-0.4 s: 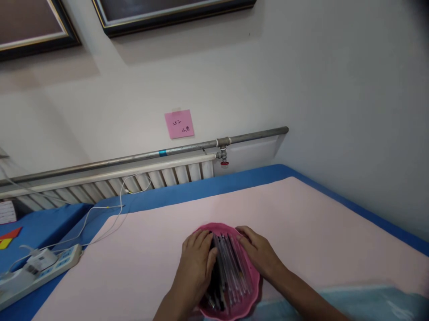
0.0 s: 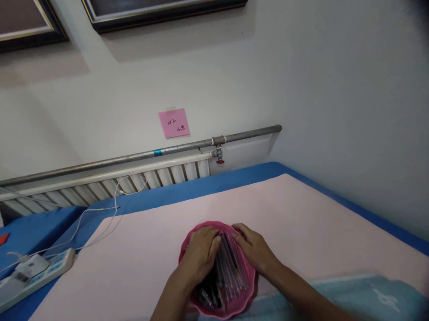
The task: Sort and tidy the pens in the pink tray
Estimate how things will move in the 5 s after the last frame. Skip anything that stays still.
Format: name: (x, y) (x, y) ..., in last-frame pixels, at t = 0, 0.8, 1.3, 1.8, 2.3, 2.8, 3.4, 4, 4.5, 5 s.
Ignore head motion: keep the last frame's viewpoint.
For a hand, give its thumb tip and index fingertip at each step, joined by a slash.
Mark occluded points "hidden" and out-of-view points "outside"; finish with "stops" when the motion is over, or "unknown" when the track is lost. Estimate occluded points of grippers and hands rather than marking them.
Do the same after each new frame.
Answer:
left hand: (220, 235)/(225, 237) (221, 235)/(228, 238) (215, 232)/(222, 228) (208, 246)/(211, 232) (215, 254)/(217, 238) (212, 249)/(213, 236) (177, 230)/(178, 229) (191, 241)/(192, 237) (193, 240)/(193, 239) (188, 234)/(191, 240)
right hand: (233, 232)/(227, 229) (233, 232)/(227, 229) (233, 232)/(227, 231) (230, 242)/(227, 224) (226, 262)/(218, 239) (223, 259)/(218, 237) (247, 219)/(242, 221) (237, 228)/(234, 235) stops

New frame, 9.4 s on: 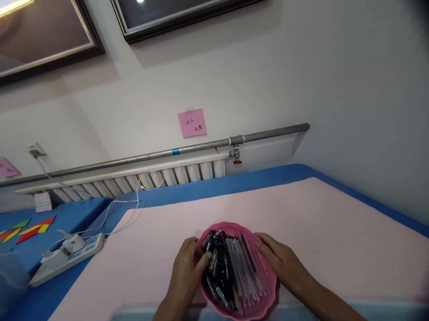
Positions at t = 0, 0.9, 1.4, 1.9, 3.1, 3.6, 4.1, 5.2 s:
left hand: (205, 248)/(205, 254) (198, 276)/(203, 270) (197, 275)/(206, 256) (197, 260)/(205, 262) (205, 247)/(202, 236) unknown
right hand: (256, 238)/(247, 238) (256, 240)/(247, 238) (256, 239)/(247, 238) (257, 240)/(247, 238) (255, 239)/(247, 238) (256, 240)/(247, 238) (257, 240)/(249, 240) (314, 207)/(298, 232)

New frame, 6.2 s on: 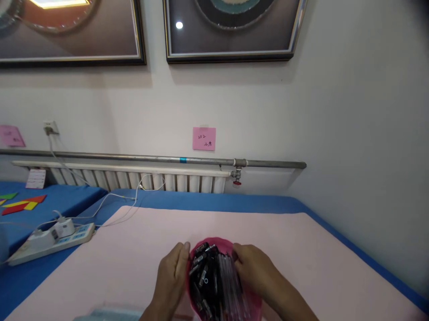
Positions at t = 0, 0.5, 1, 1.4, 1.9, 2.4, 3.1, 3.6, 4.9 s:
thin clear pen with black tip: hidden hidden hidden hidden hidden (199, 259) (195, 254) (195, 253) (219, 260)
left hand: (189, 244)/(188, 263) (191, 246)/(187, 265) (192, 246)/(188, 266) (193, 248)/(190, 267) (205, 255)/(210, 260) (200, 249)/(199, 261) (193, 245)/(189, 244) (192, 243)/(188, 242) (212, 261)/(219, 265)
right hand: (240, 258)/(234, 263) (239, 267)/(236, 270) (233, 255)/(230, 258) (228, 253)/(226, 258) (221, 241)/(220, 248) (243, 264)/(241, 272) (230, 294)/(224, 301) (231, 292)/(223, 296) (215, 260)/(218, 260)

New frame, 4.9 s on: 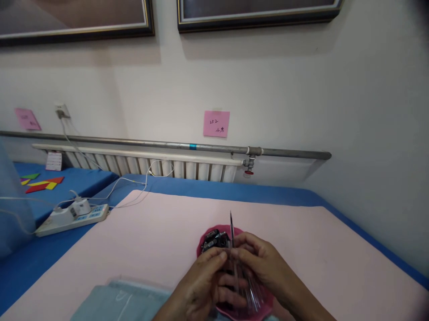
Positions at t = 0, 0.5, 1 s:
thin clear pen with black tip: (233, 250) (216, 240) (184, 225)
left hand: (226, 250)/(233, 254) (215, 243)/(216, 239) (186, 227)/(186, 220)
right hand: (230, 249)/(232, 249) (233, 238)/(230, 239) (227, 259)/(220, 264)

